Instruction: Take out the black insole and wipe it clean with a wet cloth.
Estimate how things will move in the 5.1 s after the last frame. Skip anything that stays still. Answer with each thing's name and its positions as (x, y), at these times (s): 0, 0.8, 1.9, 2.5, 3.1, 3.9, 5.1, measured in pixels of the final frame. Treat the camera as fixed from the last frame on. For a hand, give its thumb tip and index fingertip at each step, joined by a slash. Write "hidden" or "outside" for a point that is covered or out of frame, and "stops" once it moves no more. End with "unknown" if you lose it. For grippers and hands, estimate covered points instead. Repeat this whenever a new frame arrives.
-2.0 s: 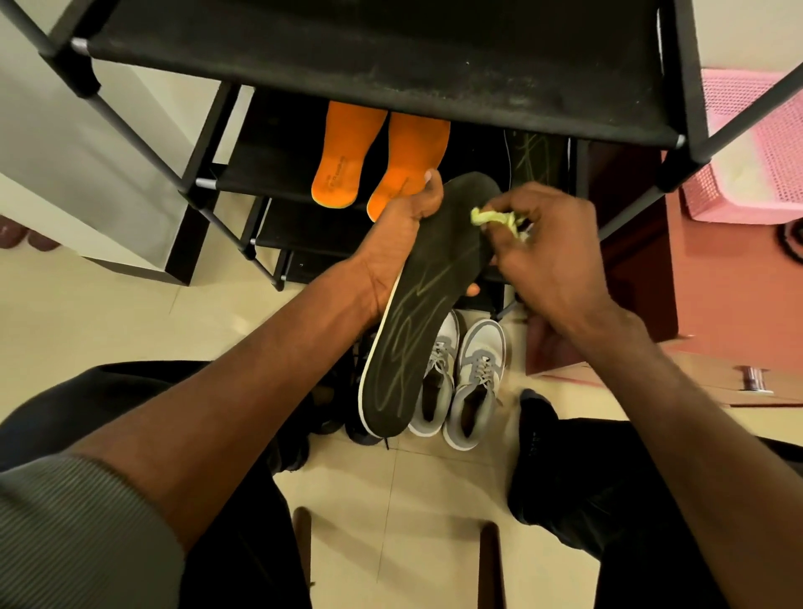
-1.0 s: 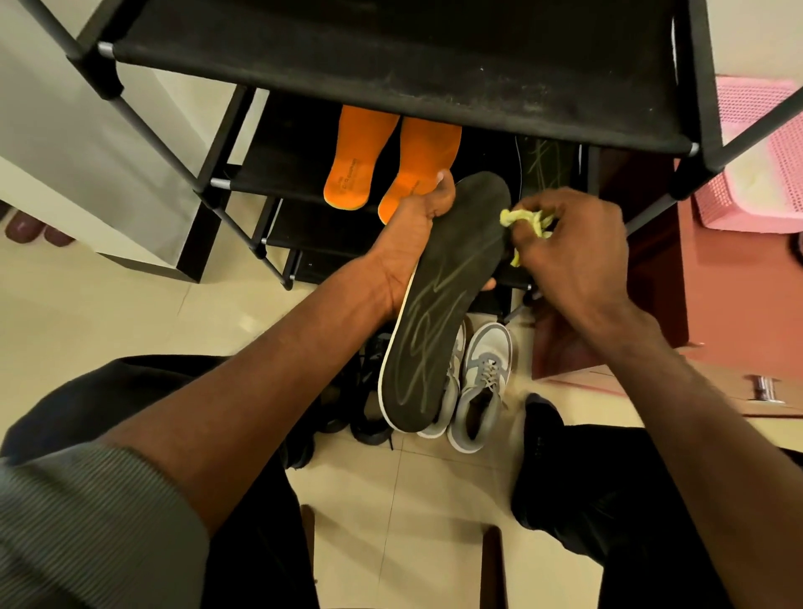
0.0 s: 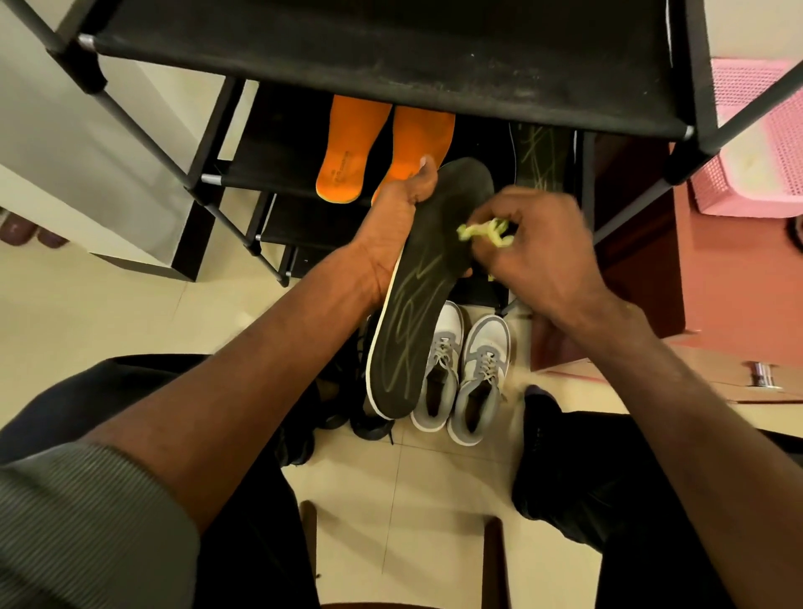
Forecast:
black insole with white edge: (422, 284) (430, 288) (442, 309) (439, 308) (438, 311) (419, 280) (424, 285)
small yellow cloth: (486, 231) (501, 223) (543, 187) (510, 199) (499, 206) (476, 237) (457, 246)
left hand: (436, 163)/(474, 199) (444, 166)/(482, 205) (474, 182)/(528, 216) (459, 177)/(521, 215) (469, 183)/(518, 212) (426, 165)/(464, 198) (426, 155)/(476, 196)
right hand: (472, 236)/(466, 221) (491, 223)/(487, 211) (534, 179)/(530, 164) (500, 191)/(494, 178) (493, 202)/(485, 186) (476, 238)/(458, 227) (452, 249)/(442, 235)

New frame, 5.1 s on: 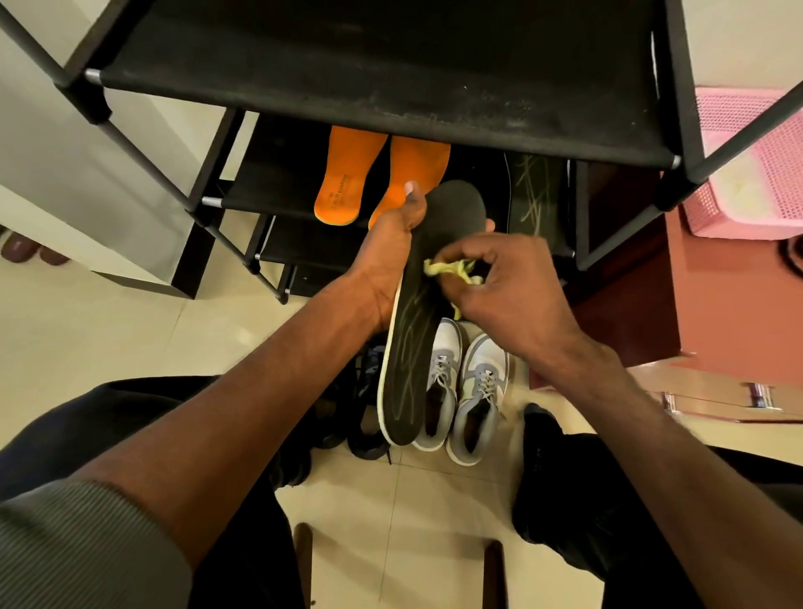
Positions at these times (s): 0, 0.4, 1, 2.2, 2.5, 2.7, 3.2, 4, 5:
black insole with white edge: (420, 308) (444, 325) (435, 335) (436, 287) (435, 288) (432, 291) (442, 287) (437, 279) (432, 272)
small yellow cloth: (452, 270) (519, 224) (489, 234) (452, 267) (459, 274) (458, 277) (481, 261) (444, 278) (431, 278)
left hand: (421, 182)/(471, 220) (449, 196)/(497, 232) (449, 202)/(497, 238) (443, 202)/(487, 233) (446, 206)/(475, 225) (444, 213)/(478, 236) (440, 210)/(481, 230) (430, 206)/(478, 225) (421, 194)/(461, 214)
right hand: (447, 273)/(437, 259) (510, 226)/(504, 209) (482, 237)/(472, 218) (446, 268)/(430, 254) (449, 275)/(430, 263) (446, 278)/(428, 267) (475, 264)/(461, 249) (435, 287)/(424, 278) (421, 281)/(412, 272)

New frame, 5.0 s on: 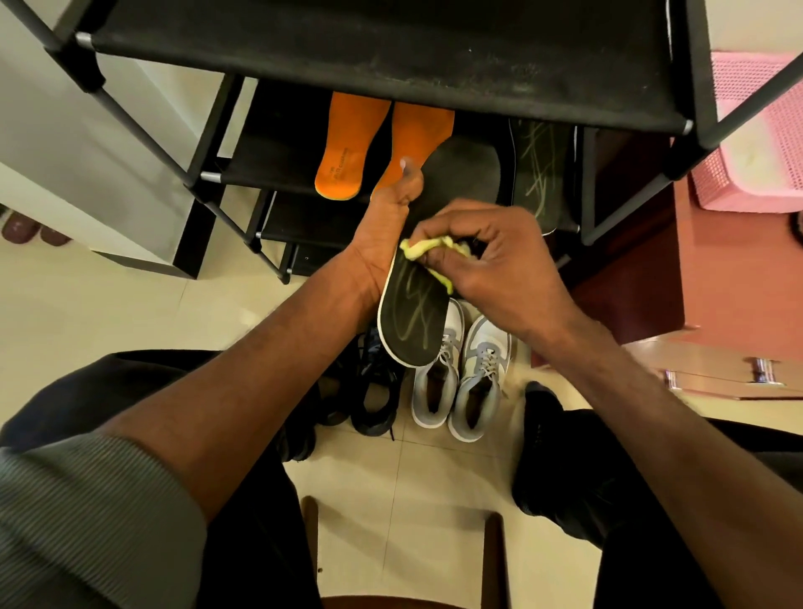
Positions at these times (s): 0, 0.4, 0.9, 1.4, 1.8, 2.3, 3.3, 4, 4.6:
black insole with white edge: (434, 245) (430, 245) (440, 254) (452, 263) (442, 260) (446, 267) (446, 243) (441, 241) (457, 235)
small yellow cloth: (434, 250) (427, 265) (452, 229) (506, 195) (468, 217) (471, 216) (511, 202) (438, 248) (533, 197)
right hand: (424, 252)/(415, 243) (415, 270)/(399, 263) (443, 227)/(429, 216) (499, 194)/(484, 178) (460, 211)/(448, 198) (461, 212)/(452, 196) (502, 199)/(489, 184) (429, 247)/(413, 235) (530, 190)/(521, 174)

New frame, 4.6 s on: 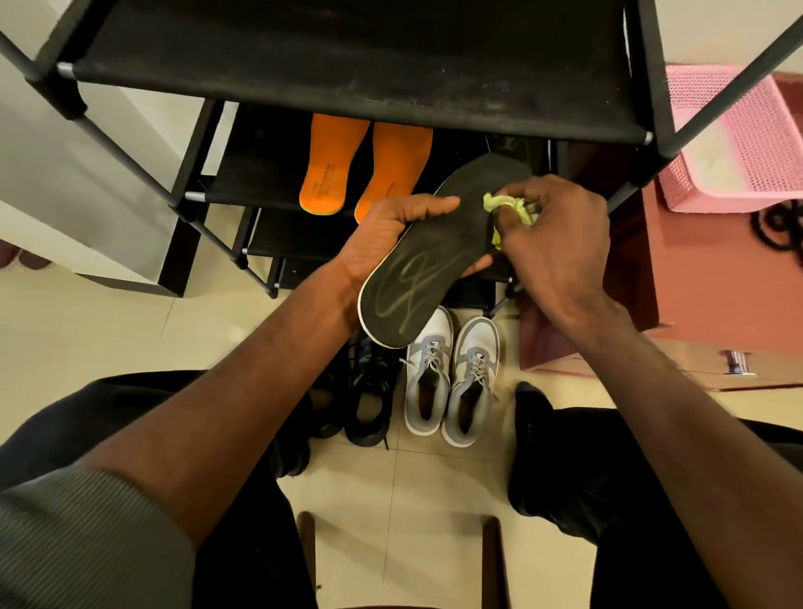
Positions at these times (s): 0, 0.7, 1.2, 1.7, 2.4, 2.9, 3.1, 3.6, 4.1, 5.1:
black insole with white edge: (439, 246) (428, 227) (451, 214) (441, 217) (441, 222) (447, 229) (446, 229) (442, 216) (442, 219) (471, 232)
small yellow cloth: (509, 207) (454, 240) (486, 218) (454, 252) (470, 237) (445, 264) (478, 232) (471, 232) (461, 244) (481, 216)
left hand: (454, 210)/(475, 212) (424, 185)/(452, 201) (447, 198)/(475, 217) (425, 203)/(451, 222) (428, 212)/(449, 229) (432, 216)/(450, 236) (434, 212)/(458, 229) (428, 209)/(449, 220) (429, 222)/(457, 229) (458, 215)/(492, 234)
right hand: (506, 201)/(498, 186) (446, 242)/(431, 231) (479, 217)/(466, 203) (445, 256)/(427, 243) (459, 241)/(446, 231) (436, 274)/(420, 263) (472, 236)/(459, 223) (455, 236)/(451, 225) (448, 243)/(446, 232) (468, 215)/(460, 201)

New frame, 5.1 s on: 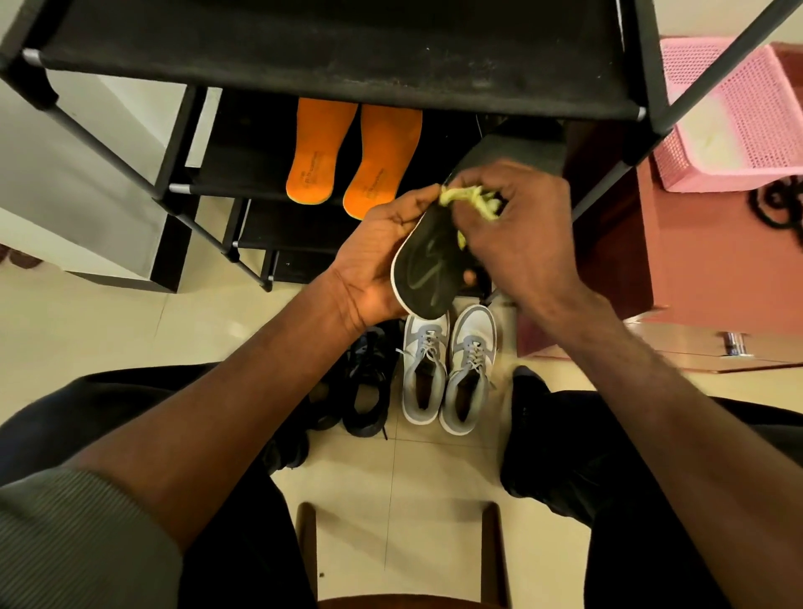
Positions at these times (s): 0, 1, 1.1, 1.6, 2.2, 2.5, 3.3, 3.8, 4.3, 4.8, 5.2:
black insole with white edge: (459, 216) (453, 215) (443, 215) (451, 218) (449, 228) (429, 213) (418, 208) (429, 211) (425, 214) (447, 228) (412, 212)
small yellow cloth: (470, 200) (462, 224) (439, 246) (455, 219) (470, 217) (411, 256) (423, 259) (441, 233) (411, 252) (457, 218) (424, 261)
left hand: (447, 199)/(481, 218) (438, 190)/(481, 211) (434, 192)/(475, 218) (438, 194)/(479, 220) (444, 202)/(485, 225) (418, 189)/(468, 223) (401, 180)/(456, 195) (409, 191)/(456, 203) (409, 196)/(458, 224) (434, 209)/(472, 229) (390, 194)/(435, 200)
right hand: (456, 199)/(448, 184) (448, 225)/(437, 212) (427, 250)/(410, 239) (441, 218)/(430, 207) (454, 218)/(445, 204) (406, 253)/(392, 241) (415, 264)/(398, 254) (425, 236)/(414, 228) (401, 259)/(386, 249) (447, 219)/(436, 207) (413, 263)/(404, 251)

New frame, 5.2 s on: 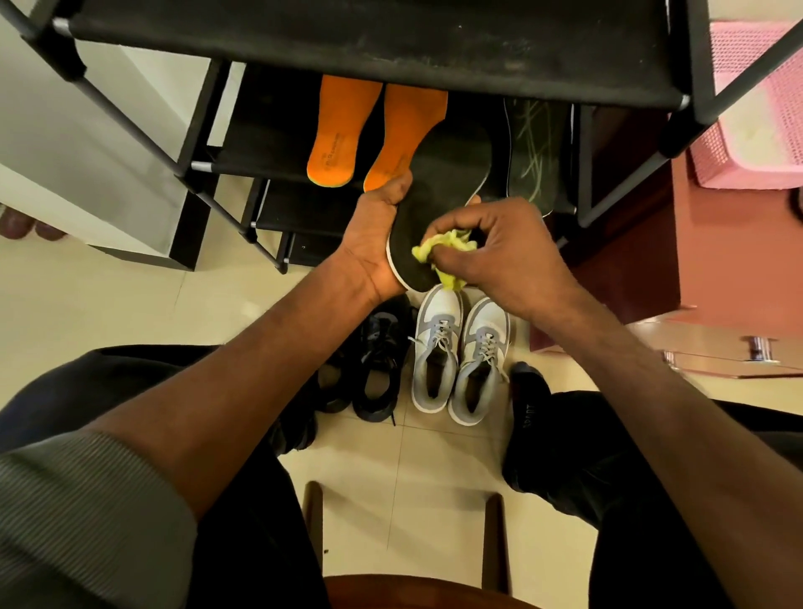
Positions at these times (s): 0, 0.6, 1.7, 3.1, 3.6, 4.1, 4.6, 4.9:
black insole with white edge: (434, 198) (429, 195) (444, 206) (446, 198) (455, 209) (483, 266) (466, 252) (432, 224)
small yellow cloth: (444, 249) (425, 260) (439, 248) (470, 250) (445, 260) (554, 178) (548, 180) (445, 237)
left hand: (412, 178)/(458, 187) (406, 184)/(450, 193) (422, 193)/(467, 209) (422, 179)/(464, 182) (436, 180)/(481, 196) (480, 224)/(522, 249) (469, 206)/(503, 235) (428, 188)/(473, 201)
right hand: (433, 251)/(425, 238) (415, 267)/(406, 257) (427, 256)/(411, 248) (459, 255)/(446, 241) (431, 267)/(420, 255) (543, 172)/(542, 153) (543, 180)/(537, 160) (442, 241)/(433, 232)

